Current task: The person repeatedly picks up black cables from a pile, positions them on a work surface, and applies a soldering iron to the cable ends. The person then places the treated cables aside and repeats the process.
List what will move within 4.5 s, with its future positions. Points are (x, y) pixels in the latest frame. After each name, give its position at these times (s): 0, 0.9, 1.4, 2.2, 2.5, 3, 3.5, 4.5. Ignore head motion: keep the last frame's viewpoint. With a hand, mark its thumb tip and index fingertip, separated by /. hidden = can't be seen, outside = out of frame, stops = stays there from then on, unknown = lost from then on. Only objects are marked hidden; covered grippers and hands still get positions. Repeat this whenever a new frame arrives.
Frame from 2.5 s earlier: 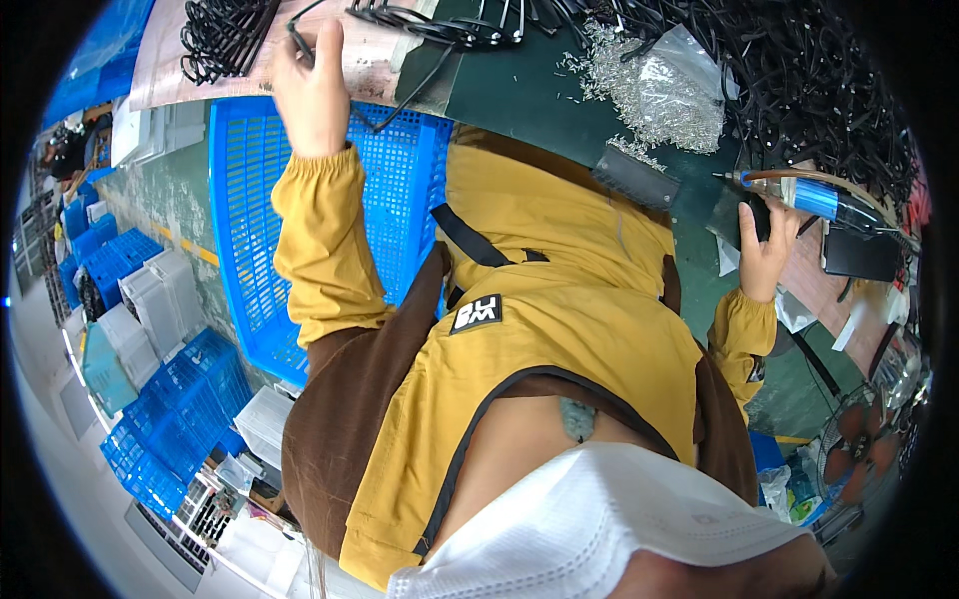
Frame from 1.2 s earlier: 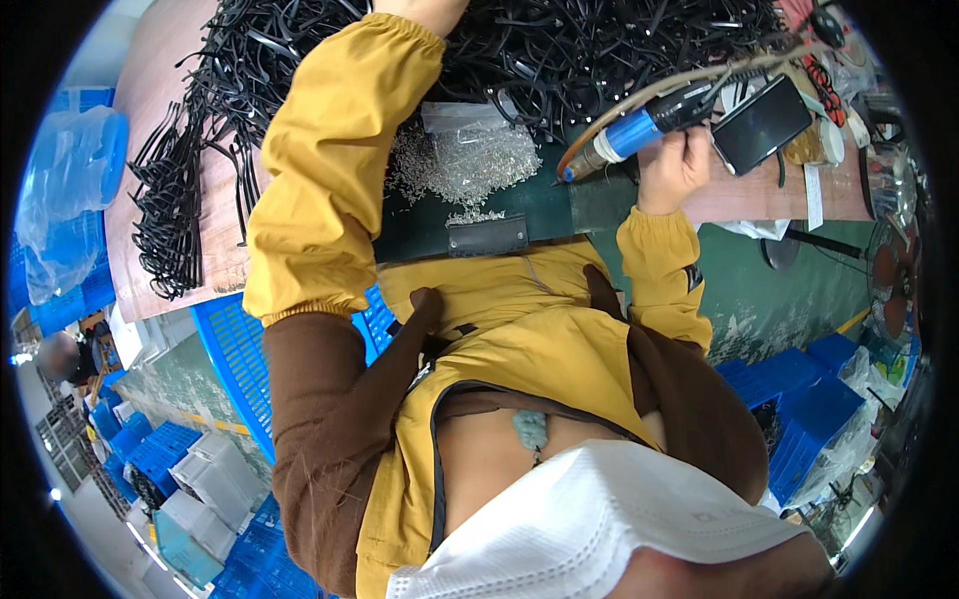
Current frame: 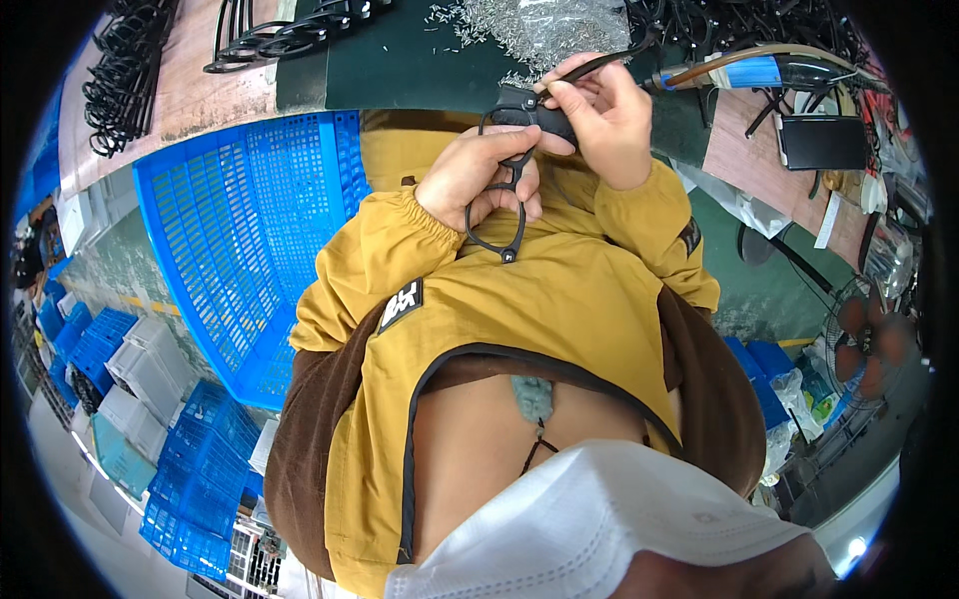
blue and black electric screwdriver: (757, 72) (757, 72) (757, 72) (757, 72) (757, 72) (757, 72) (757, 72) (710, 55)
black eyeglass frame: (503, 180) (509, 179) (444, 127) (450, 124) (439, 99) (499, 163) (519, 182) (528, 179)
black eyeglass temple arm: (592, 66) (567, 76) (421, 27) (420, 27) (454, 68) (515, 150) (565, 215) (557, 202)
black eyeglass temple arm: hidden hidden hidden hidden (647, 105) (608, 87) (611, 164) (615, 155)
left hand: (529, 128)/(563, 151) (528, 121)/(558, 149) (436, 68)/(475, 85) (433, 64)/(472, 81) (410, 51)/(439, 65) (529, 155)/(500, 129) (529, 150)/(554, 135) (537, 152)/(565, 135)
right hand: (562, 85)/(566, 69) (540, 88)/(538, 72) outside outside (600, 98)/(588, 92) (572, 98)/(576, 87) (609, 140)/(579, 116) (777, 32)/outside

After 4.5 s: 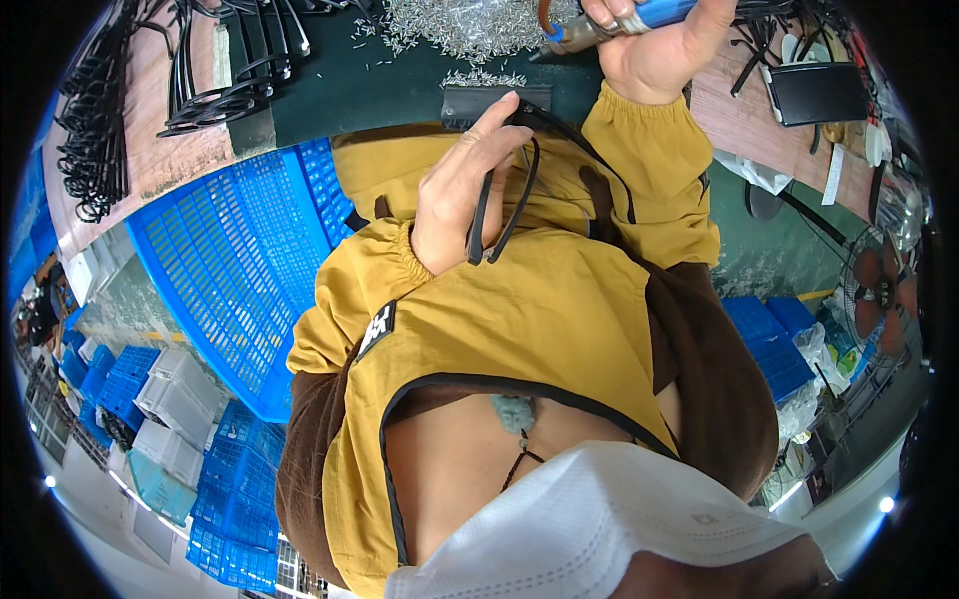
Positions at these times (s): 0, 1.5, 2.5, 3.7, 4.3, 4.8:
blue and black electric screwdriver: (667, 12) (676, 9) (714, 34) (636, 63) (712, 45) (725, 38)
black eyeglass frame: (487, 183) (482, 183) (496, 197) (504, 199) (256, 217) (200, 125)
black eyeglass temple arm: (521, 202) (519, 203) (562, 241) (390, 227) hidden hidden
black eyeglass temple arm: (578, 141) (582, 150) (546, 73) (434, 80) hidden hidden
left hand: (495, 151)/(518, 129) (495, 145)/(513, 131) (518, 138)/(541, 152) (519, 131)/(551, 138) (212, 200)/(221, 170) (166, 126)/(148, 150)
right hand: outside outside (513, 92)/(508, 78) (641, 40)/outside (755, 22)/(728, 7) (750, 25)/(724, 3)

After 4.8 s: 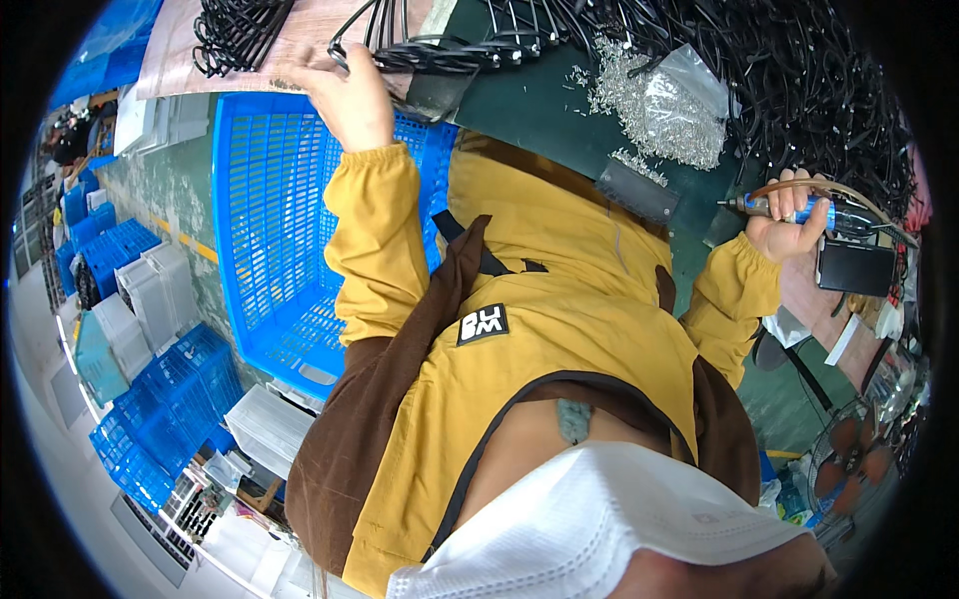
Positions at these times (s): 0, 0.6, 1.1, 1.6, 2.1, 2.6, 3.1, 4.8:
black eyeglass frame: (382, 57) (379, 83) hidden hidden hidden hidden hidden hidden
stack of black eyeglass frames: (465, 49) (448, 55) (375, 17) (359, 26) stops
left hand: (355, 35)/(317, 44) (493, 55)/(468, 37) outside/(350, 10) unknown
right hand: (829, 204)/(818, 181) (824, 201)/(815, 171) (826, 206)/(810, 161) (785, 169)/(795, 157) (802, 198)/(820, 191) (774, 198)/(787, 196) (792, 210)/(803, 195) (667, 172)/(669, 166)

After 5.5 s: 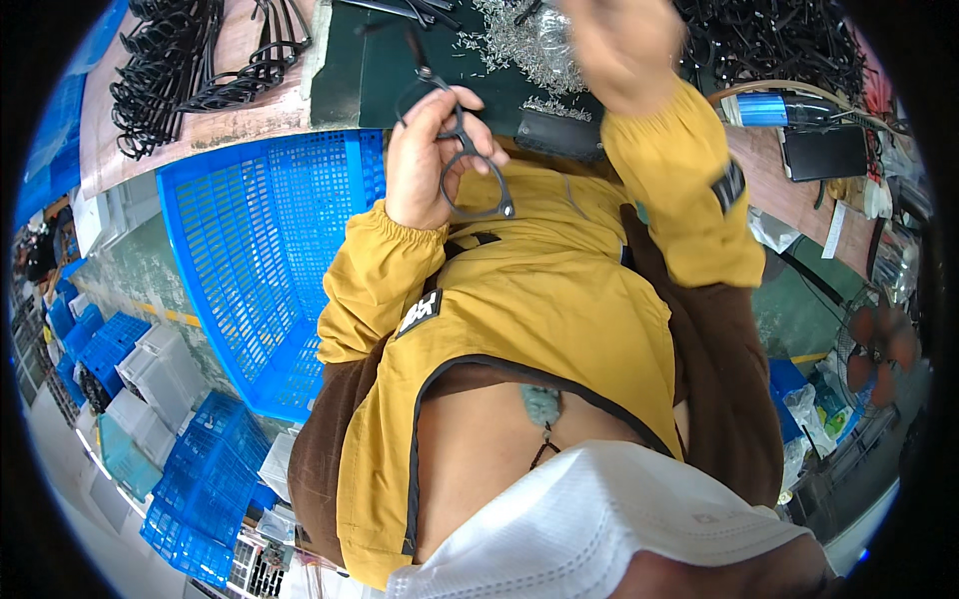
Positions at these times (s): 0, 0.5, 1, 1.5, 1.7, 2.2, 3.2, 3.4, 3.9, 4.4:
blue and black electric screwdriver: (764, 109) (764, 109) (764, 109) (764, 109) (764, 109) (721, 85) (687, 94) (677, 91) (713, 82) (725, 114)
black eyeglass frame: (457, 144) (514, 154) (529, 169) (551, 201) (552, 200) (554, 204) (553, 209) (547, 206) (566, 219) (556, 209)
black eyeglass temple arm: (411, 42) (579, 118) (591, 202) (606, 277) (606, 280) (607, 284) (603, 284) (600, 281) (475, 210) (452, 198)
black eyeglass temple arm: hidden (649, 133) (632, 135) (598, 139) (637, 171) (641, 182) (621, 168) (628, 183) (525, 106) (510, 103)
left hand: (442, 92)/(478, 101) (538, 139)/(513, 112) (559, 163)/(546, 138) (557, 173)/(581, 162) (553, 185)/(586, 163) (559, 181)/(587, 166) (559, 192)/(581, 173) (562, 178)/(584, 168) (574, 167)/(595, 189) (579, 160)/(592, 165)
right hand: outside (616, 109)/(611, 103) (610, 129)/(607, 116) (622, 132)/(599, 105) (784, 137)/(790, 121) (783, 64)/(736, 28) (687, 39)/(680, 39) (686, 24)/(679, 34) (753, 30)/(732, 42) (720, 85)/(695, 63)

